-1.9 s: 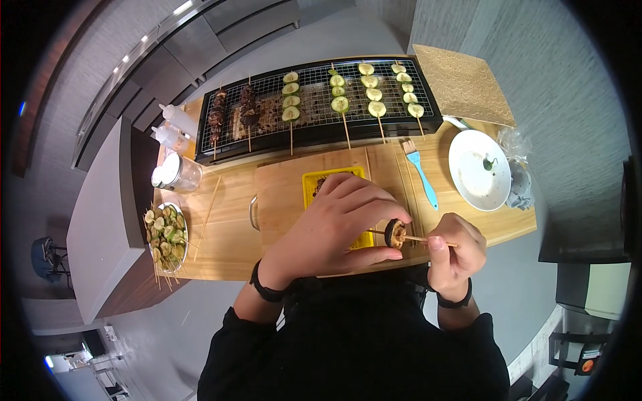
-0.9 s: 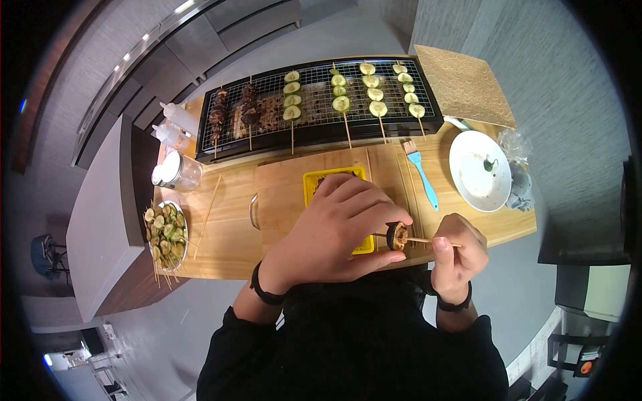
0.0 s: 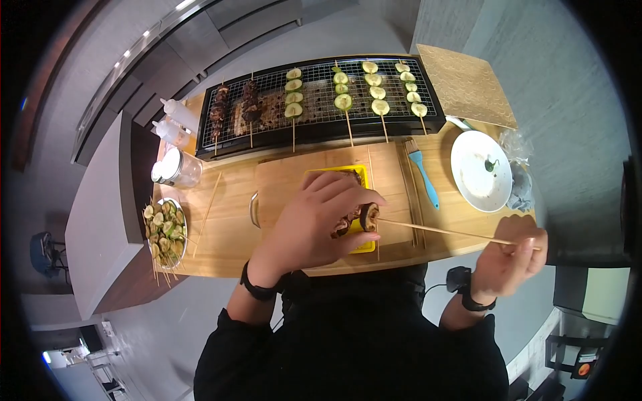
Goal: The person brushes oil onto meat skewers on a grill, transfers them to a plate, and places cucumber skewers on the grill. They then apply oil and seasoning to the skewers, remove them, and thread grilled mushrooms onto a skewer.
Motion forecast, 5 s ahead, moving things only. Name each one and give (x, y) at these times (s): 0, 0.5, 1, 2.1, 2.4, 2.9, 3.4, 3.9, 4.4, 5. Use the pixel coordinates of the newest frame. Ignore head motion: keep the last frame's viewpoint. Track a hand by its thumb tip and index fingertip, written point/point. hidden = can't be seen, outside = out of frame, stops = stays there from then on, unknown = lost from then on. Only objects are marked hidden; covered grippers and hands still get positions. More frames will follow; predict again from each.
bamboo skewer: (447, 232) (461, 222) (453, 221) (469, 207) (458, 206) (443, 184) (439, 191) hidden hidden hidden
bunch of grilled mushrooms: (359, 219) (344, 220) (347, 224) stops
oil squeeze bottle: (172, 133) (172, 133) (172, 133) (172, 133) (172, 133) (172, 133) (172, 133) (172, 133) (172, 136) (158, 130)
left hand: (375, 237)/(381, 206) (351, 237)/(359, 211) (353, 238)/(363, 210) (333, 204)/(334, 193) (325, 206)/(327, 196) (303, 203)/(303, 194) (211, 141)/(219, 149) (197, 147)/(201, 150) (195, 152)/(203, 161) (190, 153)/(200, 162)
right hand: (524, 236)/(511, 248) (548, 223)/(536, 239) (536, 212)/(527, 235) (480, 226)/(476, 221) (463, 222)/(463, 214) (453, 223)/(457, 206) (450, 199)/(449, 191) (205, 143)/(199, 136) (174, 141)/(177, 117) (153, 141)/(162, 118)

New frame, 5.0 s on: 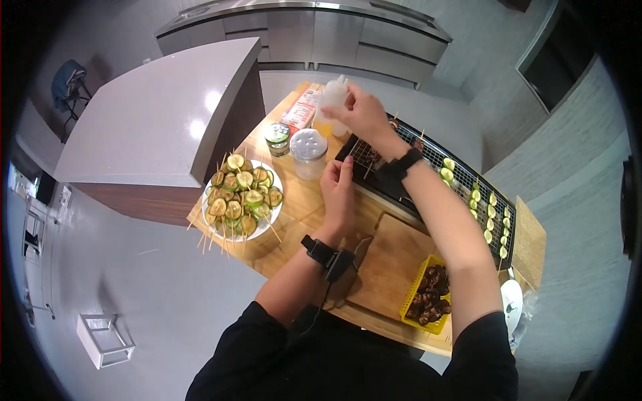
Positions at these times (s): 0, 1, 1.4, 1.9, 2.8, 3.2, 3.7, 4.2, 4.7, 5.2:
oil squeeze bottle: (330, 104) (418, 163) (402, 164) (410, 167) (416, 139) (414, 153) (431, 140) (414, 147) (412, 132) (417, 132)
dark mushroom skewer: (373, 154) (383, 144) stops
left hand: (346, 157)/(347, 173) (375, 170)/(374, 186) (374, 168)/(375, 184) (373, 169)/(373, 186) (374, 168)/(373, 187) (374, 168)/(374, 188) (372, 167)/(375, 188) (369, 168)/(372, 186) (368, 168)/(370, 189) (376, 171)/(371, 194)
right hand: (323, 111)/(340, 98) (418, 180)/(420, 158) (405, 178)/(410, 156) (416, 181)/(415, 159) (428, 153)/(423, 134) (425, 169)/(421, 150) (437, 156)/(434, 137) (424, 164)/(422, 143) (422, 149)/(420, 129) (427, 149)/(426, 128)

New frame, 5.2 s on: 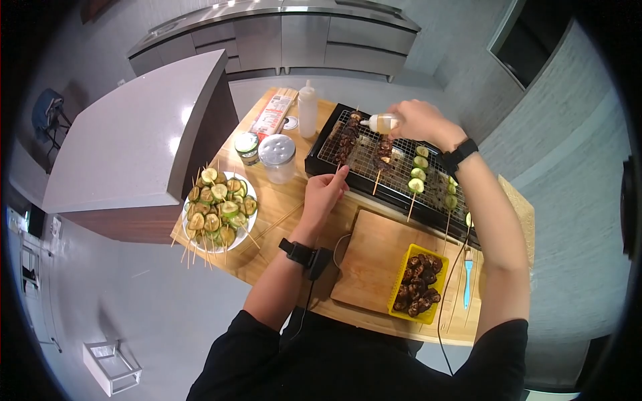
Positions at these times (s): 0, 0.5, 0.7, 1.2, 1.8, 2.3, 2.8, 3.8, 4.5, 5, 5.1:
oil squeeze bottle: (383, 123) (427, 136) (427, 159) (418, 145) (415, 156) (420, 149) (426, 149) (417, 165) (415, 143) (444, 171) (453, 175)
left hand: (345, 168)/(344, 191) (378, 195)/(376, 211) (384, 192)/(383, 208) (381, 187)/(381, 201) (382, 187)/(383, 202) (381, 187)/(383, 202) (379, 185)/(382, 202) (377, 184)/(380, 202) (379, 182)/(378, 202) (399, 209)/(395, 220) (405, 213)/(403, 222)
right hand: (394, 139)/(392, 119) (432, 150)/(433, 128) (435, 176)/(432, 153) (428, 160)/(425, 141) (425, 169)/(419, 150) (428, 164)/(425, 144) (435, 163)/(431, 143) (426, 178)/(420, 160) (422, 160)/(420, 141) (451, 188)/(447, 169) (459, 192)/(455, 172)

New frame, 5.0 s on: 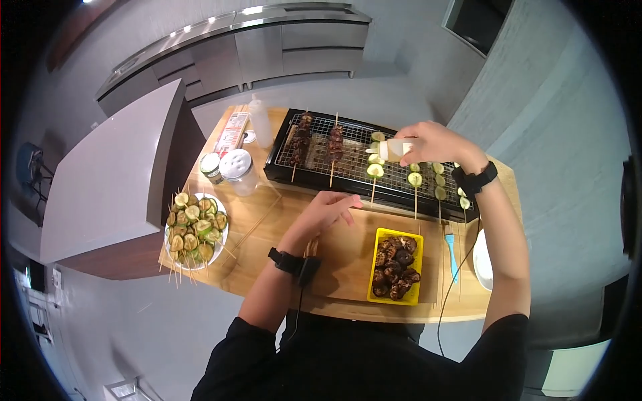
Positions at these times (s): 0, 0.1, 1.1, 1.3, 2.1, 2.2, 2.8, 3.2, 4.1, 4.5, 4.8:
oil squeeze bottle: (395, 149) (406, 152) (404, 150) (402, 162) (407, 162) (406, 162) (408, 150) (413, 154) (406, 152) (409, 144) (409, 141)
left hand: (358, 196)/(359, 208) (366, 199)/(368, 208) (377, 195)/(376, 211) (376, 195)/(376, 211) (375, 195)/(375, 212) (375, 195)/(375, 212) (376, 196)/(375, 211) (373, 191)/(374, 208) (375, 192)/(378, 211) stops
right hand: (405, 165)/(399, 147) (415, 167)/(409, 149) (413, 164)/(409, 144) (413, 175)/(408, 158) (421, 172)/(412, 159) (419, 175)/(412, 161) (418, 165)/(414, 149) (420, 168)/(420, 151) (416, 165)/(412, 149) (418, 155)/(416, 138) (417, 155)/(415, 139)

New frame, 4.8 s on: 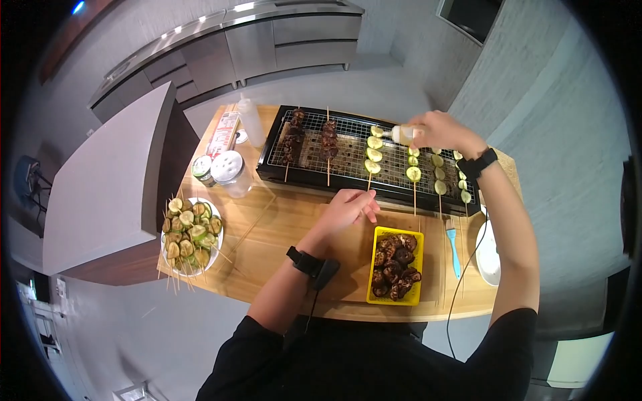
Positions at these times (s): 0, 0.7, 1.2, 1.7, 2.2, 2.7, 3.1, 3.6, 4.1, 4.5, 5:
oil squeeze bottle: (406, 134) (455, 170) (453, 180) (449, 165) (453, 165) (462, 167) (452, 179) (441, 164) (448, 163) (476, 194) (469, 159)
left hand: (373, 191)/(376, 209) (403, 219)/(397, 221) (425, 210)/(407, 216) (425, 206)/(414, 213) (432, 207)/(422, 213) (431, 201)/(423, 209) (424, 204)/(417, 213) (423, 206)/(416, 216) (421, 207)/(405, 216) (446, 214)/(432, 218) (448, 212)/(438, 218)
right hand: (415, 149)/(412, 132) (463, 186)/(459, 167) (464, 197)/(459, 177) (461, 178)/(454, 160) (465, 182)/(459, 165) (471, 183)/(466, 164) (464, 196)/(457, 177) (453, 180)/(447, 162) (458, 179)/(454, 162) (487, 209)/(479, 194) (476, 175)/(475, 157)

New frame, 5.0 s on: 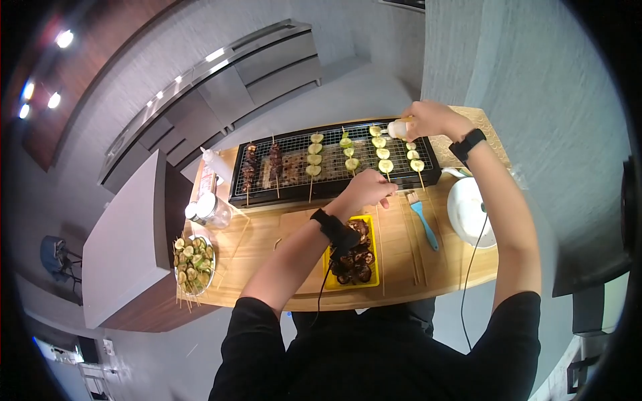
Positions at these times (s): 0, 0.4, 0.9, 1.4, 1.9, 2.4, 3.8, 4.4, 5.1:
oil squeeze bottle: (401, 128) (403, 127) (416, 146) (419, 145) (416, 145) (405, 140) (415, 150) (442, 141) (437, 136)
left hand: (395, 187)/(390, 196) (395, 186)/(388, 194) (402, 187)/(393, 196) (400, 182)/(398, 189) (397, 183)/(399, 188) (394, 193)/(392, 199) (404, 202)/(400, 210) (430, 187)/(430, 191) (426, 180)/(428, 190)
right hand: (413, 140)/(409, 124) (414, 138)/(410, 123) (430, 158)/(423, 144) (431, 158)/(425, 142) (429, 157)/(423, 142) (418, 153)/(414, 135) (429, 161)/(423, 146) (454, 156)/(449, 136) (452, 150)/(446, 133)

